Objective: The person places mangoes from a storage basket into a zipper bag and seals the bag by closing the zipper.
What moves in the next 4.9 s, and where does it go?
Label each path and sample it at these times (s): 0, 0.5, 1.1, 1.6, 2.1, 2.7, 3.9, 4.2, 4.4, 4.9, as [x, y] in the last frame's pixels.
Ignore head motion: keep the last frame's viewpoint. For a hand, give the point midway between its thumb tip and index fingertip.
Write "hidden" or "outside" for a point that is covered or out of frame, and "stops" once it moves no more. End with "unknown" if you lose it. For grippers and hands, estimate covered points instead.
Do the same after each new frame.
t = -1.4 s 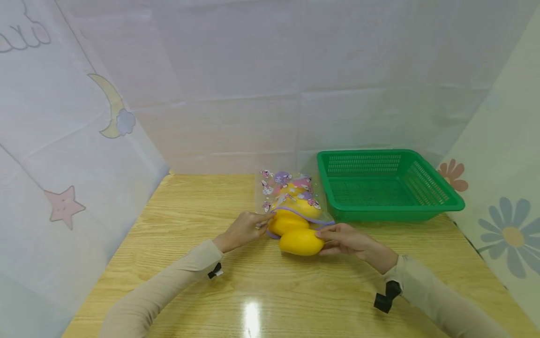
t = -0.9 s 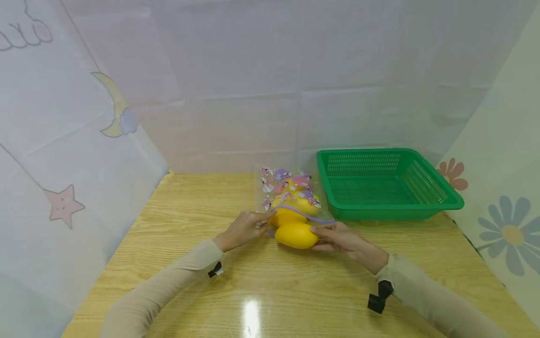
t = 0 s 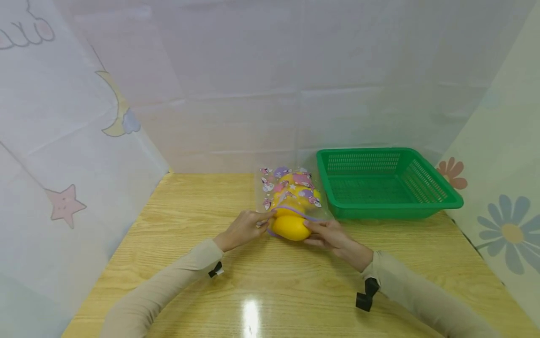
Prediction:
right hand: [311, 226] [308, 223] [306, 220] [306, 224] [310, 225] [314, 225] [322, 223] [324, 225] [326, 226] [332, 225]

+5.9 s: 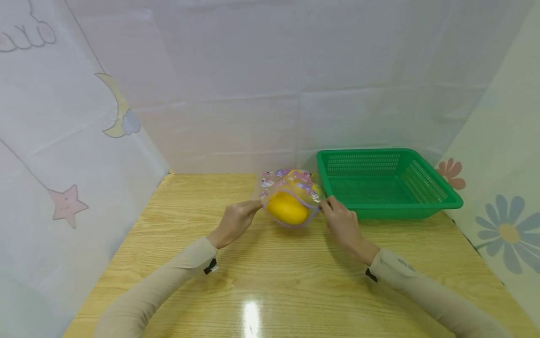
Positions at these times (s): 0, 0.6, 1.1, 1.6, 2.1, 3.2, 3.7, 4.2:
yellow mango: [288, 208] [285, 192] [284, 191] [285, 195] [285, 196] stops
left hand: [267, 208] [261, 193] [261, 193] [258, 192] stops
right hand: [330, 210] [333, 189] [340, 183] [340, 193] [339, 192] [342, 194] [333, 190] [306, 190]

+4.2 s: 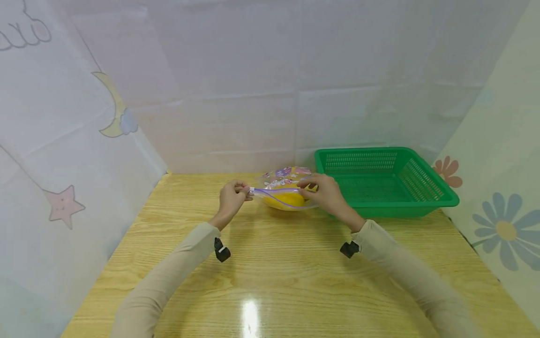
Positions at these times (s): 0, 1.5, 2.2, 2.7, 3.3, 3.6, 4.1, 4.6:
right hand: [304, 189] [258, 190] [256, 190] [261, 192] [262, 191] [264, 192] [268, 190] [273, 188]

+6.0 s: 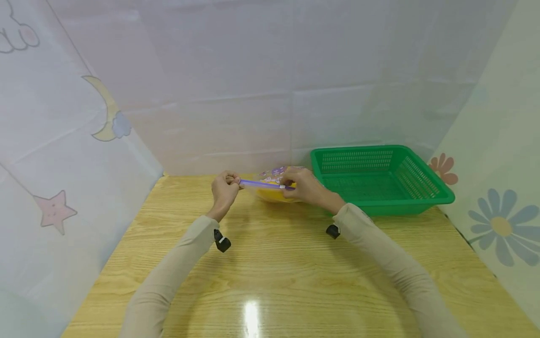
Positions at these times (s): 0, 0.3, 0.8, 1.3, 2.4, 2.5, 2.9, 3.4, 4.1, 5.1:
right hand: [288, 190] [290, 189] [298, 188] [302, 188] [319, 185] [320, 185] [328, 186] [333, 186] [332, 200] unknown

